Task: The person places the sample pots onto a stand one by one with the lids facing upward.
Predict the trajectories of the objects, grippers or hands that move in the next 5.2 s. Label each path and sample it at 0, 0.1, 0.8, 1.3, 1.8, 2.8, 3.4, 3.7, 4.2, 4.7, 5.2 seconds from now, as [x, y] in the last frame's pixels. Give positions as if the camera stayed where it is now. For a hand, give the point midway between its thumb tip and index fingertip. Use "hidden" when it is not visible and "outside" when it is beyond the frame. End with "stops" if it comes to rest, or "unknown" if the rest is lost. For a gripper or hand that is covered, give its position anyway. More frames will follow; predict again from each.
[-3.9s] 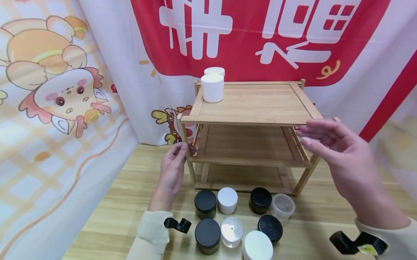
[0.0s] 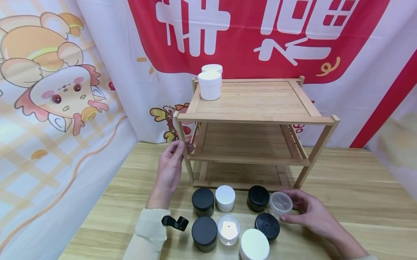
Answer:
clear plastic pot with translucent lid: [280, 204] [280, 205] [281, 204] [281, 204] [283, 202] [287, 198] [285, 185] [284, 179] [278, 168] [267, 149] [251, 135]
right hand: [275, 203] [275, 203] [276, 203] [276, 203] [279, 200] [282, 195] [282, 184] [280, 178] [274, 165] [265, 148] [250, 133]

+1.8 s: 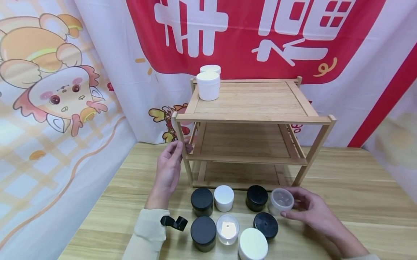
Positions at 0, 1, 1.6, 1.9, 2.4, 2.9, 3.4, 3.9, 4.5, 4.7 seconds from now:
clear plastic pot with translucent lid: [281, 201] [285, 198] [284, 185] [282, 179] [276, 167] [265, 148] [249, 135] [238, 117] [223, 104] [219, 101]
right hand: [277, 200] [280, 195] [280, 184] [278, 177] [272, 164] [263, 148] [248, 133] [236, 114] [221, 102] [218, 99]

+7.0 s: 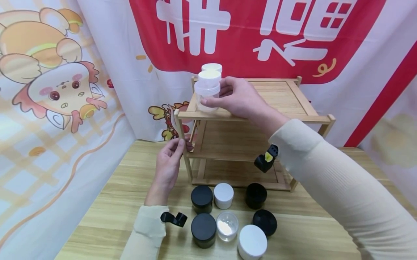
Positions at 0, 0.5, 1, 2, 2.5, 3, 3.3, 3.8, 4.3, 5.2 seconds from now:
right hand: [206, 94] [217, 85] [252, 89] [267, 149] [263, 171] [260, 178] [259, 181] [256, 186] [254, 188] [252, 194]

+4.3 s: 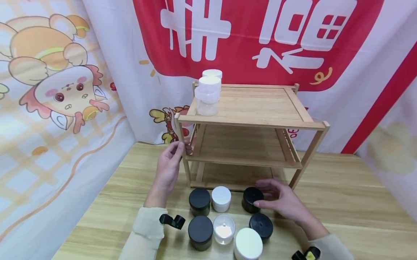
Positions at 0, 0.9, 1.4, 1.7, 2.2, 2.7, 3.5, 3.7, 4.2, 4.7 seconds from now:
glossy black pot: [252, 200] [253, 200] [253, 198] [255, 196] [258, 190] [255, 180] [257, 161] [255, 158] [253, 156] [257, 146]
right hand: [252, 191] [250, 197] [252, 195] [253, 193] [257, 187] [254, 178] [255, 157] [253, 155] [252, 154] [256, 144]

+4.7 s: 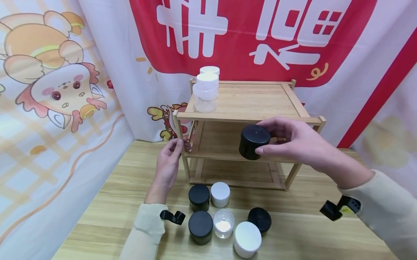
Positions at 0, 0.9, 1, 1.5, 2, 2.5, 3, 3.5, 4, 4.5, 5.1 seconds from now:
glossy black pot: [254, 142] [253, 106] [252, 102] [244, 89] [237, 83] [235, 84] [232, 81] [230, 79] stops
right hand: [254, 140] [253, 101] [252, 96] [242, 83] [235, 77] [235, 78] [231, 75] stops

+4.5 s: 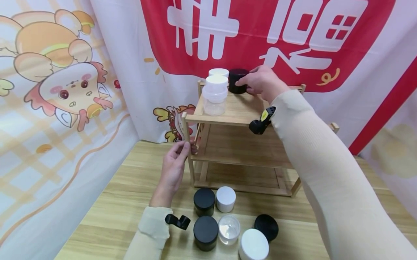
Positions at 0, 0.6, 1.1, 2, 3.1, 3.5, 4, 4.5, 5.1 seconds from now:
right hand: [239, 80] [240, 80] [243, 79] [263, 77] [288, 133] [279, 162] [273, 176] [269, 185] [270, 199]

